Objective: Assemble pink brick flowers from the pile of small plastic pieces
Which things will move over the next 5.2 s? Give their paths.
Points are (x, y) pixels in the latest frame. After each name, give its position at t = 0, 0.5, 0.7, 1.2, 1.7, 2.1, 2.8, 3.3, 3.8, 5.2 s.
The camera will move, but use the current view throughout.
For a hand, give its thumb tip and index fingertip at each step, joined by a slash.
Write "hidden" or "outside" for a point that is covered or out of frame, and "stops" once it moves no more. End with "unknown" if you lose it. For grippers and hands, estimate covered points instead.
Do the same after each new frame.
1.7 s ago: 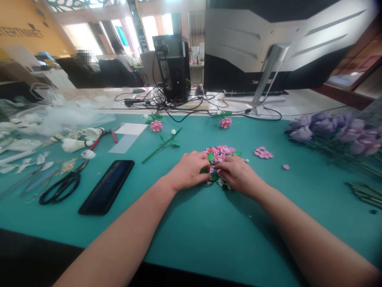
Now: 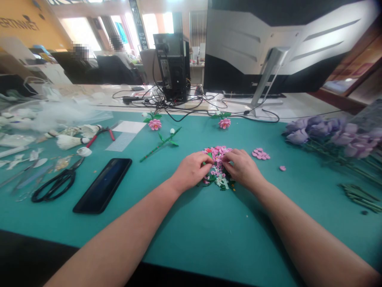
left hand: (210, 165)/(215, 166) (215, 157)/(214, 165) (210, 154)/(211, 158) (211, 154)/(211, 158) (211, 153)/(211, 158) (211, 154)/(211, 158) (212, 153)/(213, 158) (212, 155)/(213, 159) (215, 156)/(215, 164) (217, 158)/(218, 163)
right hand: (224, 161)/(223, 163) (221, 161)/(215, 162) (220, 165)/(215, 166) (220, 183)/(220, 179) (228, 167)/(224, 169) (224, 169)/(223, 172) (223, 169)/(226, 172) (224, 167)/(225, 170) (219, 161)/(220, 158) (216, 162)/(219, 161)

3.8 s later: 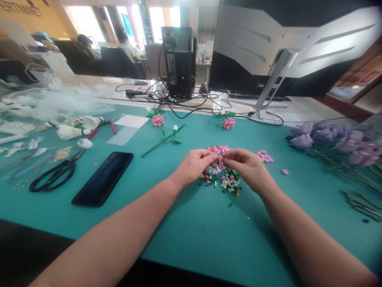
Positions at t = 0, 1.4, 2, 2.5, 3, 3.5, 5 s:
left hand: (219, 155)/(218, 163) (221, 158)/(221, 162) (222, 159)/(223, 162) (221, 160)/(223, 162) (222, 163)/(223, 167) (221, 158)/(218, 164) (219, 158)/(216, 163)
right hand: (223, 161)/(223, 158) (220, 161)/(223, 160) (221, 161)/(224, 160) (221, 161)/(224, 160) (221, 165)/(226, 164) (222, 160)/(221, 157) (221, 168)/(210, 163)

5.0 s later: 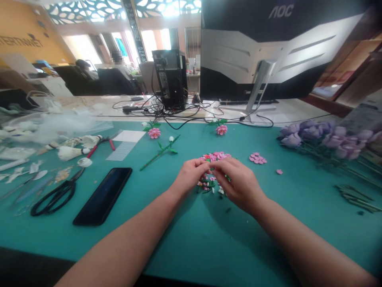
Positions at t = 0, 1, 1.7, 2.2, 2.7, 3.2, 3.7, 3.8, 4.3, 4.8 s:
left hand: (213, 165)/(212, 170) (205, 158)/(205, 161) (205, 158)/(205, 161) (206, 159)/(206, 161) (209, 162)/(206, 161) (211, 162)/(209, 161) (212, 162)/(212, 161) (212, 162)/(213, 162) (210, 163)/(214, 163) (212, 165)/(213, 167)
right hand: (215, 175)/(205, 172) (211, 176)/(208, 178) (218, 175)/(216, 178) (218, 172)/(218, 174) (210, 167)/(209, 164) (209, 165)/(212, 161) (209, 164)/(213, 161) (209, 164)/(214, 162) (211, 165)/(216, 165) (213, 167)/(217, 167)

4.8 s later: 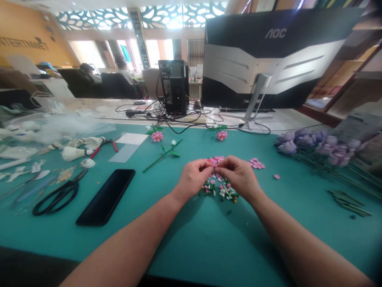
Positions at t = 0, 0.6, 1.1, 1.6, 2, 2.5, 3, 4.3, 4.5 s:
pink brick petal: (214, 168) (213, 170) (213, 169) (213, 172) (213, 170) (211, 165) (208, 163) (210, 163) (212, 163)
left hand: (214, 168)/(215, 169) (212, 171)/(212, 174) (213, 170)/(211, 173) (213, 173)/(210, 176) (213, 172)/(212, 176) (214, 165)/(212, 168) (211, 163)/(208, 166) (211, 163)/(211, 162) (214, 165)/(211, 161)
right hand: (215, 169)/(219, 170) (214, 171)/(215, 172) (216, 170)/(213, 171) (216, 173)/(213, 175) (215, 170)/(214, 173) (221, 164)/(218, 169) (225, 180)/(224, 183) (220, 167)/(219, 165) (219, 166)/(223, 165)

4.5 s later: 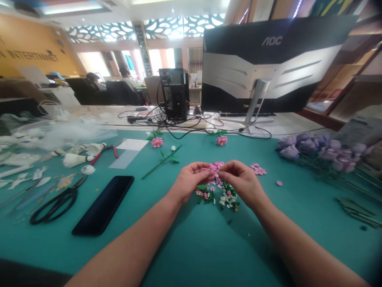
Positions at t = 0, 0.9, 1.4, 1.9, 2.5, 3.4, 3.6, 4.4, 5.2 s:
pink brick petal: (211, 171) (213, 174) (214, 174) (214, 174) (266, 163) hidden hidden (290, 189) (290, 189)
small pink brick piece: hidden hidden hidden hidden (242, 176) (242, 176) (242, 176) (237, 175) (216, 177)
left hand: (212, 172)/(210, 168) (215, 173)/(213, 173) (215, 174)/(215, 174) (216, 175)/(216, 176) (212, 169)/(211, 168) (209, 169)/(209, 169) (209, 169)/(209, 170) (214, 177)/(208, 184) (218, 179)/(217, 180)
right hand: (218, 173)/(222, 173) (215, 176)/(218, 177) (216, 176)/(219, 178) (216, 176)/(219, 178) (263, 165)/(265, 165) (280, 184)/(278, 183) (277, 180)/(276, 176) (241, 177)/(239, 177) (217, 177)/(219, 179)

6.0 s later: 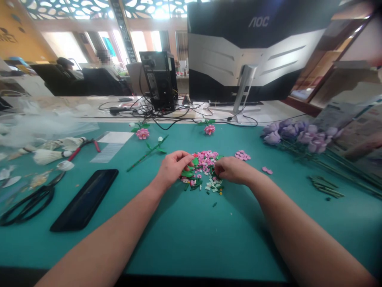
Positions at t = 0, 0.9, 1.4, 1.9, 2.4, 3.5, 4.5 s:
left hand: (193, 156)/(192, 161) (192, 156)/(192, 160) (196, 158)/(194, 161) (197, 159)/(195, 162) (197, 160)/(196, 164) (197, 162)/(196, 161) (197, 165)/(198, 164)
right hand: (224, 175)/(218, 176) (223, 178)/(220, 179) (221, 177)/(219, 178) (221, 177)/(219, 179) (219, 174)/(219, 176) (197, 163)/(199, 162) (197, 164)/(200, 163)

